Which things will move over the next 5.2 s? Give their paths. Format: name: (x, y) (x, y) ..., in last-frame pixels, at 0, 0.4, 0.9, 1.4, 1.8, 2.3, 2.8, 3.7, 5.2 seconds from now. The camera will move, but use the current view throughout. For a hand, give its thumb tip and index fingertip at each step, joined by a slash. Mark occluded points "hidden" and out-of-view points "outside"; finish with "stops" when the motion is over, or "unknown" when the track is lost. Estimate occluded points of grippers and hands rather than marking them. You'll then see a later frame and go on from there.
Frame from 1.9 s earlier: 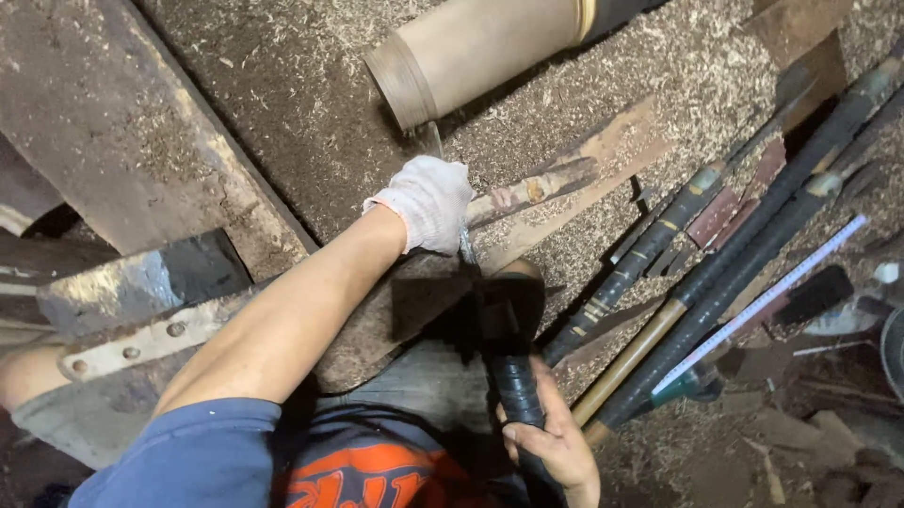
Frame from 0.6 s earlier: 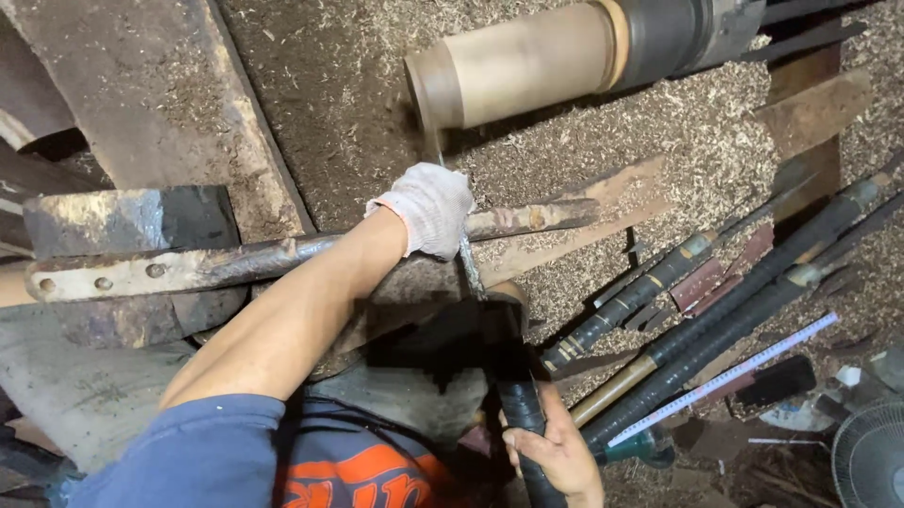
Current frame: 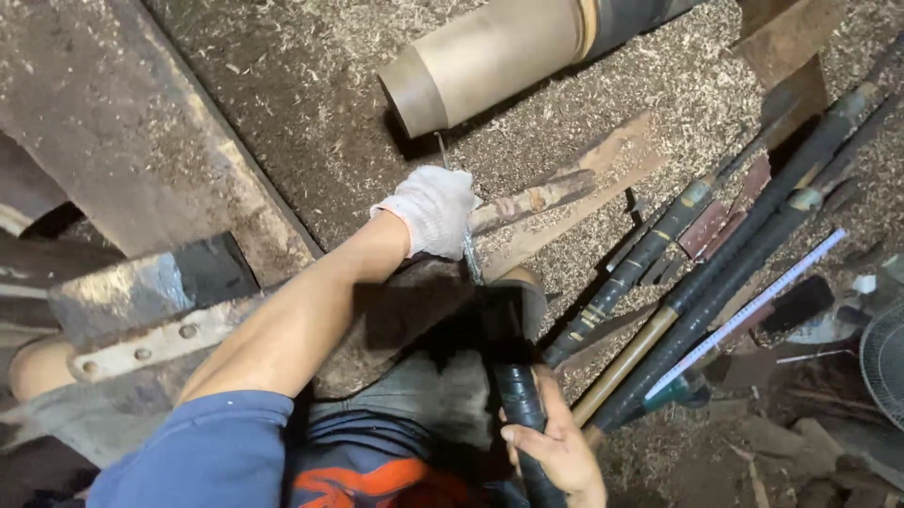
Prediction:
long turning chisel with black-wrapped handle: (496, 325) (488, 330) (512, 323) (528, 318) (528, 309) (498, 319) (489, 328) (514, 319) (511, 316)
right hand: (509, 435)/(532, 363) (494, 437)/(508, 383) (534, 424)/(539, 373) (559, 414)/(557, 366) (566, 410)/(566, 327) (508, 442)/(534, 346) (496, 447)/(528, 367) (537, 433)/(538, 377) (534, 420)/(535, 390)

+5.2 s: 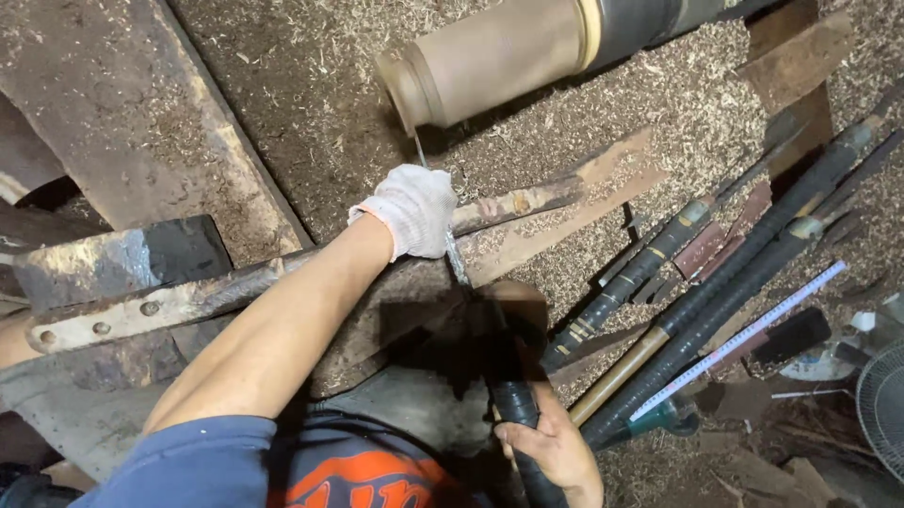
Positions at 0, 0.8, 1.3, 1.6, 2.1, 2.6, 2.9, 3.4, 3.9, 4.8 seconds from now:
long turning chisel with black-wrapped handle: (484, 325) (471, 326) (479, 326) (487, 324) (497, 313) (489, 355) (456, 335) (451, 339) (463, 333) (451, 335)
left hand: (435, 234)/(430, 218) (437, 235)/(434, 214) (437, 235)/(431, 214) (436, 234)/(428, 214) (437, 226)/(443, 196) (398, 110)/(368, 24) (408, 220)/(445, 187) (433, 229)/(453, 204) (434, 226)/(450, 205) (443, 232)/(452, 205)
right hand: (501, 433)/(505, 402) (476, 438)/(497, 372) (490, 434)/(502, 377) (507, 427)/(515, 375) (521, 413)/(527, 360) (510, 507)/(526, 409) (457, 488)/(497, 382) (418, 481)/(479, 385) (457, 475)/(497, 387) (430, 470)/(486, 392)

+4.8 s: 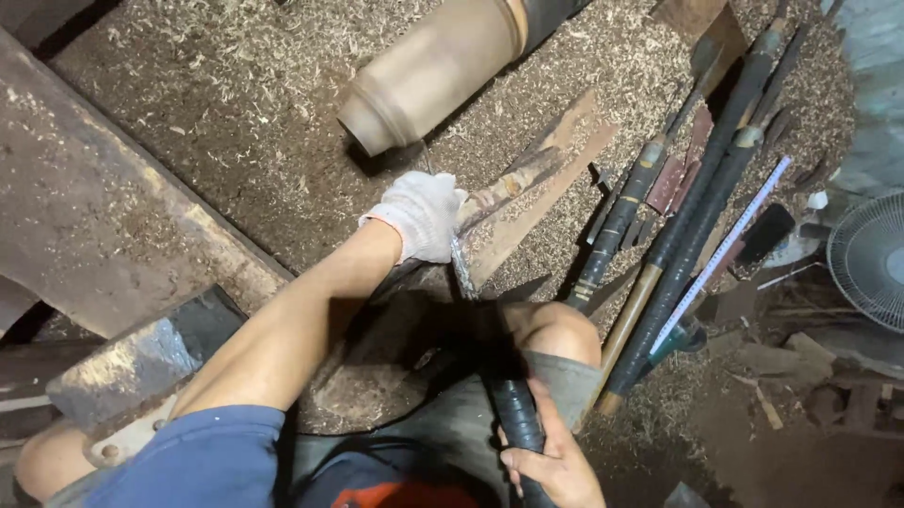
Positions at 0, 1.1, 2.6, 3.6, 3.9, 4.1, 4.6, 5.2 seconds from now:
long turning chisel with black-wrapped handle: (487, 333) (510, 315) (485, 326) (522, 312) (522, 315) (501, 309) (489, 315) (502, 311)
right hand: (506, 461)/(530, 374) (553, 446)/(548, 357) (513, 464)/(526, 373) (575, 419)/(558, 358) (576, 420)/(564, 360) (552, 439)/(546, 349) (526, 460)/(533, 367) (550, 442)/(544, 356)

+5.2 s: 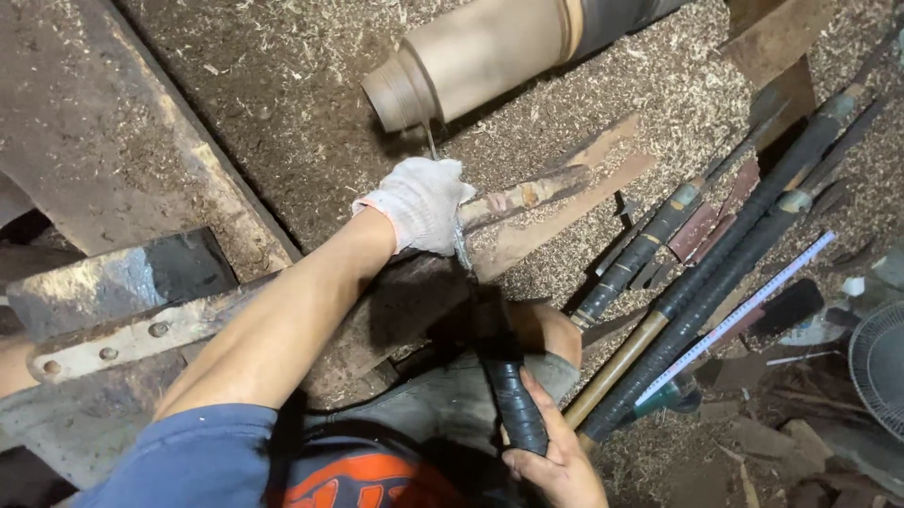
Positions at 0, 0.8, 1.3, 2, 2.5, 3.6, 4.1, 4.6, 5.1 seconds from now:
long turning chisel with black-wrapped handle: (487, 322) (524, 305) (535, 304) (481, 317) (477, 320) (530, 297) (534, 301) (502, 312) (489, 321)
left hand: (459, 231)/(449, 201) (461, 234)/(458, 206) (461, 237)/(457, 208) (457, 225)/(457, 211) (450, 228)/(446, 201) (470, 233)/(466, 202) stops
right hand: (508, 465)/(521, 376) (572, 432)/(566, 356) (590, 420)/(581, 349) (499, 460)/(520, 381) (486, 468)/(510, 383) (590, 430)/(580, 340) (594, 422)/(589, 339) (523, 468)/(543, 371) (499, 475)/(525, 382)

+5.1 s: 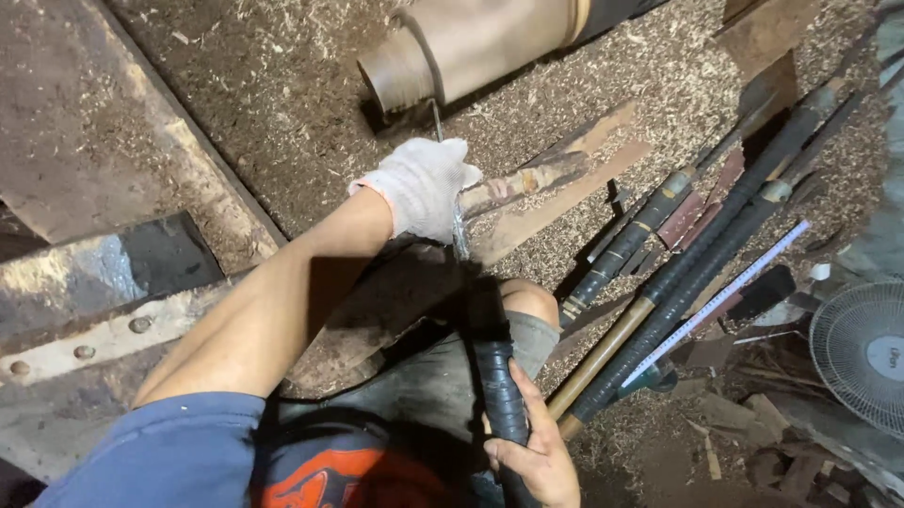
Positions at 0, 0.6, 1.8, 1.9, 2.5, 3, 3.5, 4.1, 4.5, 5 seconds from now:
long turning chisel with black-wrapped handle: (480, 308) (501, 294) (549, 271) (539, 281) (500, 294) (494, 296) (506, 291) (522, 279) (532, 273) (526, 278)
left hand: (453, 226)/(461, 192) (460, 225)/(463, 184) (483, 220)/(477, 182) (480, 220)/(477, 184) (474, 207)/(479, 184) (470, 221)/(475, 189) (470, 203)/(467, 179) (474, 213)/(467, 181) stops
right hand: (490, 456)/(514, 366) (530, 438)/(538, 351) (600, 401)/(591, 313) (593, 412)/(585, 323) (516, 453)/(536, 359) (506, 450)/(527, 361) (540, 437)/(544, 349) (574, 413)/(566, 330) (594, 401)/(577, 318) (581, 411)/(570, 325)

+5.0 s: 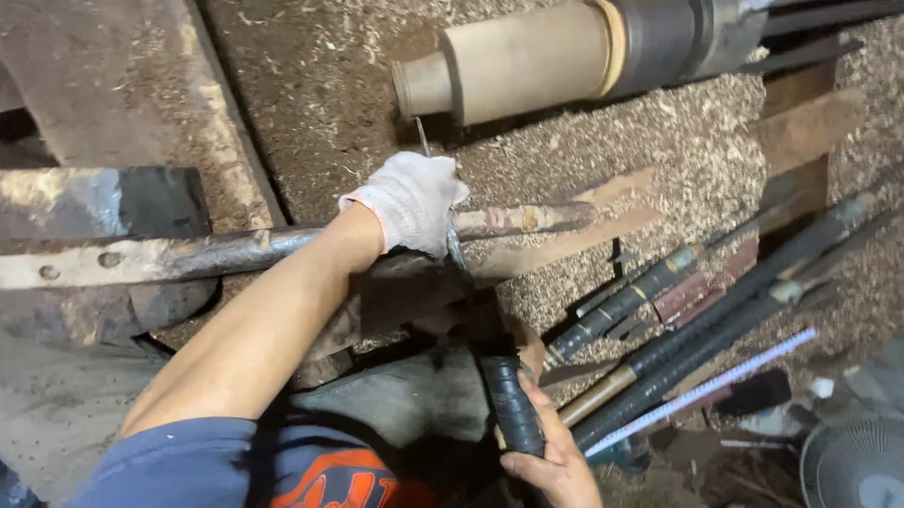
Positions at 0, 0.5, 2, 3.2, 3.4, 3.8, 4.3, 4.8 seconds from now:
long turning chisel with black-wrapped handle: (482, 319) (455, 322) (482, 321) (488, 353) (472, 354) (457, 355) (447, 351) (448, 350)
left hand: (440, 242)/(444, 209) (448, 232)/(453, 215) (449, 239)/(452, 209) (419, 119)/(401, 52) (418, 106)/(403, 16) (428, 231)/(467, 199) (465, 235)/(466, 228) (469, 238)/(457, 223)
right hand: (506, 470)/(520, 378) (457, 459)/(474, 400) (503, 471)/(516, 384) (520, 467)/(534, 419) (494, 468)/(513, 428) outside/(480, 434) outside/(468, 435) (433, 507)/(468, 441)

